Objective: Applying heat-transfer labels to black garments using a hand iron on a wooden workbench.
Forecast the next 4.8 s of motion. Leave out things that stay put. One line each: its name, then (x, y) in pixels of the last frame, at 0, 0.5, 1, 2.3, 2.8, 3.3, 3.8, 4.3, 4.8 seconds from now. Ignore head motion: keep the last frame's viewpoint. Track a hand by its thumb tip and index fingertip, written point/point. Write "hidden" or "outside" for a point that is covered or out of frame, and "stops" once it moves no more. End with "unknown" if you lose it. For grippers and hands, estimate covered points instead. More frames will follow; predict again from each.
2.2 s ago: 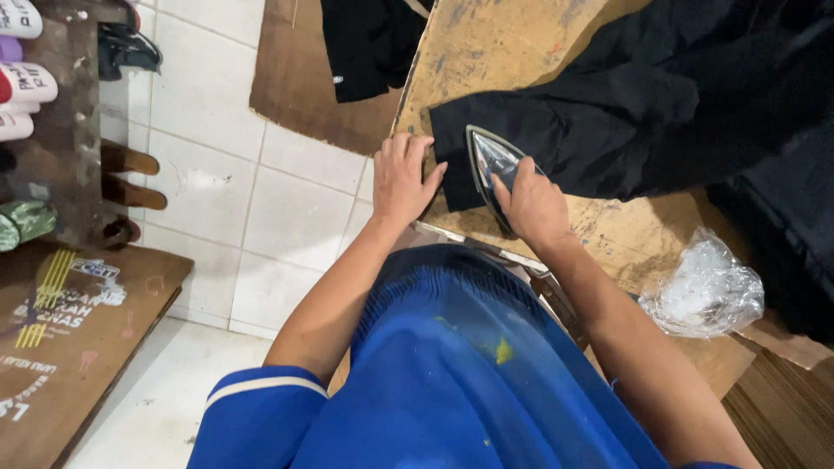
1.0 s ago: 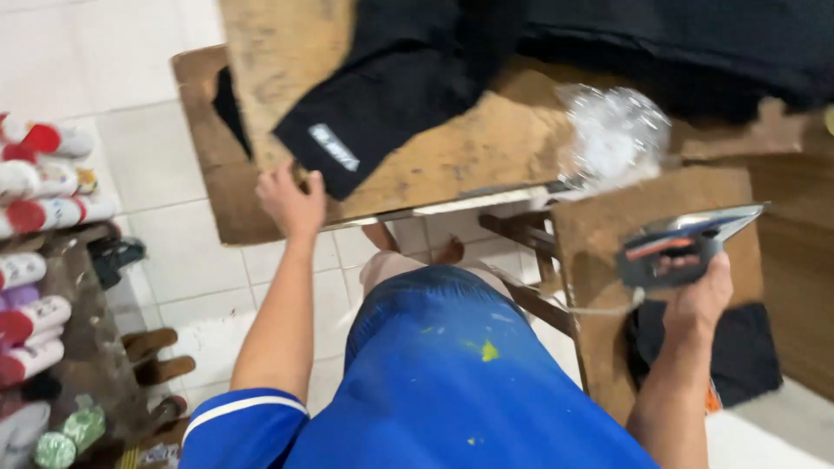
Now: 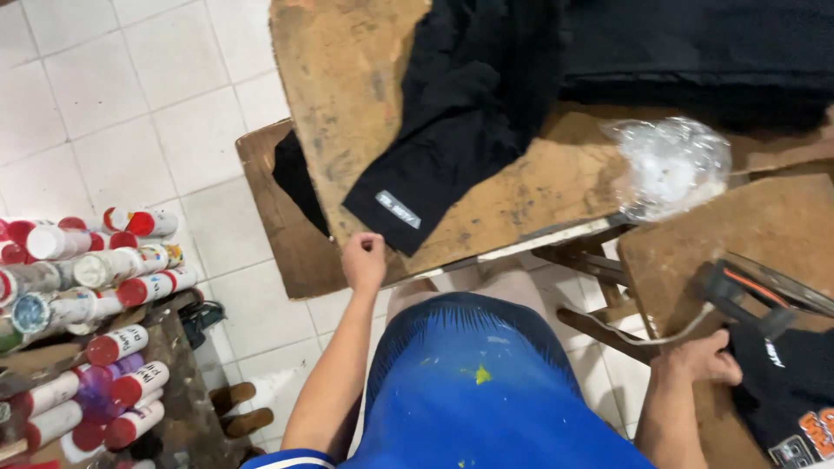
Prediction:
black T-shirt with sleeve label: (469, 91) (469, 91) (472, 83) (468, 18) (324, 84) (242, 121) (329, 174) (318, 190) (318, 190)
left hand: (377, 236)/(376, 237) (380, 235)/(381, 238) (378, 225)/(376, 231) (276, 253)/(275, 238) unknown
right hand: (725, 334)/(721, 351) (503, 128)/(517, 113) (498, 111)/(502, 108) unknown

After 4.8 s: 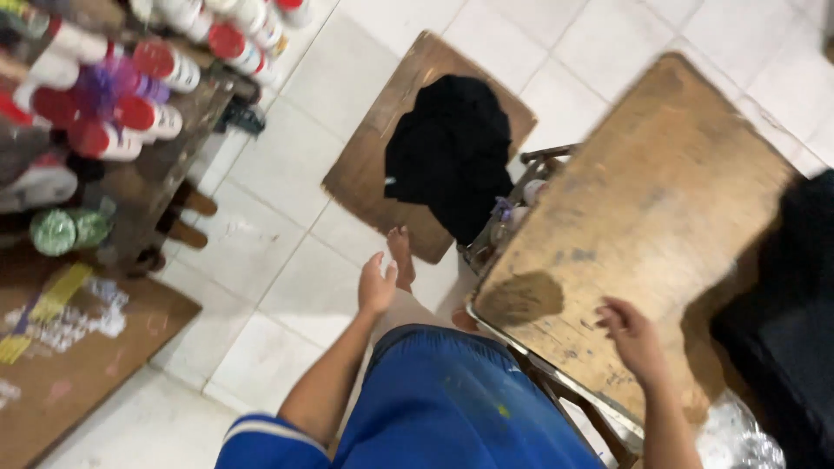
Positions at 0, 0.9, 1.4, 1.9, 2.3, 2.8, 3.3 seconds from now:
plain black T-shirt: (788, 326) (788, 326) (788, 326) (770, 352) (777, 355) (780, 350) (779, 346)
left hand: (392, 261)/(380, 250) (551, 333)/(553, 293) (534, 321)/(527, 282) (520, 317)/(522, 281) (519, 314)/(518, 277) (518, 314)/(516, 276) (541, 322)/(529, 283)
right hand: (604, 315)/(602, 297) outside outside outside outside outside outside

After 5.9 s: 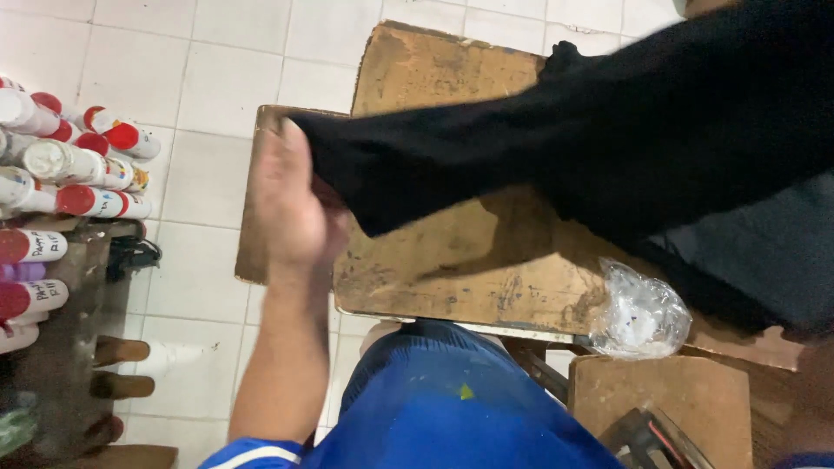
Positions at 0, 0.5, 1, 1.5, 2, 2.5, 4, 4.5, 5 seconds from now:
hand iron: (654, 443) (654, 443) (654, 443) (654, 443) (654, 443) (654, 443) (654, 443) (654, 443) outside
plain black T-shirt: (639, 130) (621, 124) (603, 117) (542, 156) (536, 163) (527, 160) (538, 192) stops

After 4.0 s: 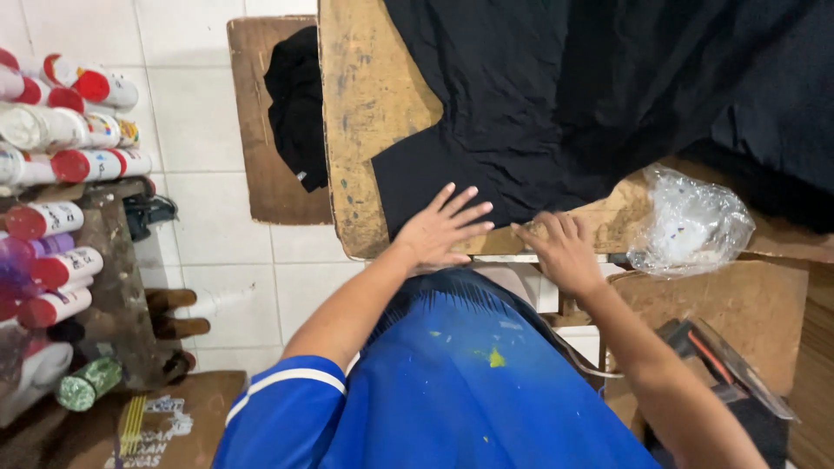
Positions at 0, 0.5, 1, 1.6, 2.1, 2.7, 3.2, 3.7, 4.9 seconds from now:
hand iron: (719, 371) (719, 371) (736, 411) (504, 313) (376, 221) (384, 180) (392, 193) (558, 339) (695, 377)
left hand: (469, 261)/(491, 225) (440, 289)/(457, 283) (433, 302)/(432, 282) (390, 256)/(383, 248) (384, 240)/(375, 249) (382, 227)/(369, 243) (384, 232)/(369, 246) (387, 251)/(379, 248) (397, 237)/(388, 239)
right hand: (532, 251)/(518, 231) (631, 368)/(647, 368) (702, 369)/(713, 364) (524, 248)/(520, 264) (415, 209)/(438, 222) (421, 215)/(450, 222) (417, 213)/(446, 222) (602, 304)/(591, 322) (596, 331)/(604, 326)

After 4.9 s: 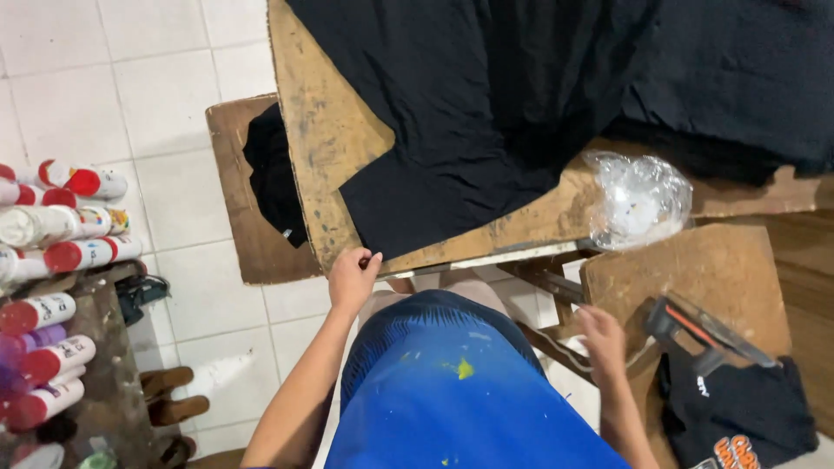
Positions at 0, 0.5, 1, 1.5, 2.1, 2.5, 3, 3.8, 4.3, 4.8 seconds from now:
plain black T-shirt: (489, 91) (495, 75) (559, 4) (571, 79) (497, 26) (504, 41) (485, 51) (483, 73) stops
left hand: (378, 256)/(371, 259) (390, 241)/(376, 256) (512, 137)/(478, 164) (371, 234)/(369, 228) (340, 169)/(337, 157) (346, 185)/(334, 184) (368, 217)/(346, 206) (392, 199)/(357, 166) (396, 211)/(360, 165) (388, 236)/(362, 198)
right hand: (582, 315)/(589, 308) (537, 189)/(555, 191) unknown

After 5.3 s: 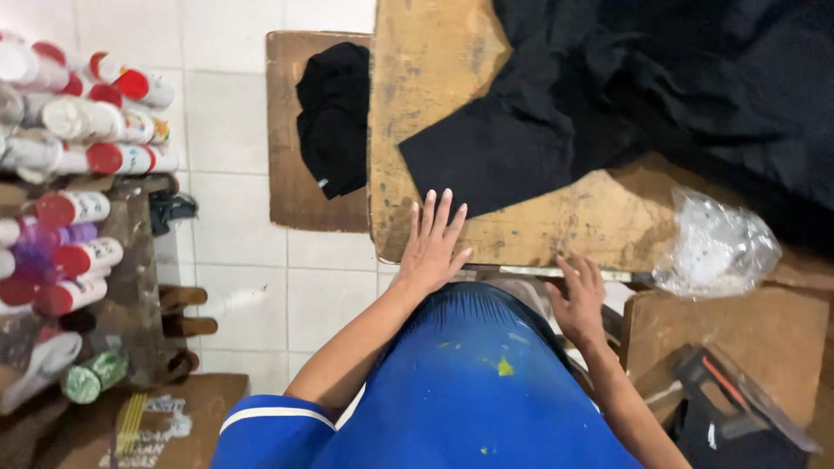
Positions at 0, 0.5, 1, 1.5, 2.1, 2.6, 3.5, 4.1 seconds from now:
grey heat-transfer label strip: hidden hidden hidden (616, 288) (493, 208) (485, 173) (491, 165) (488, 179)
left hand: (470, 253)/(466, 206) (485, 264)/(487, 246) (590, 294)/(593, 275) (606, 280)/(610, 279) (496, 226)/(496, 222) (445, 216)/(421, 188) (475, 203)/(460, 163) (477, 200)/(437, 161)
right hand: (547, 285)/(558, 256) (720, 279)/(729, 271) (699, 272)/(707, 269) (641, 302)/(646, 295) (489, 226)/(493, 221) (490, 174)/(492, 173) (498, 166)/(498, 159) (493, 179)/(494, 173)

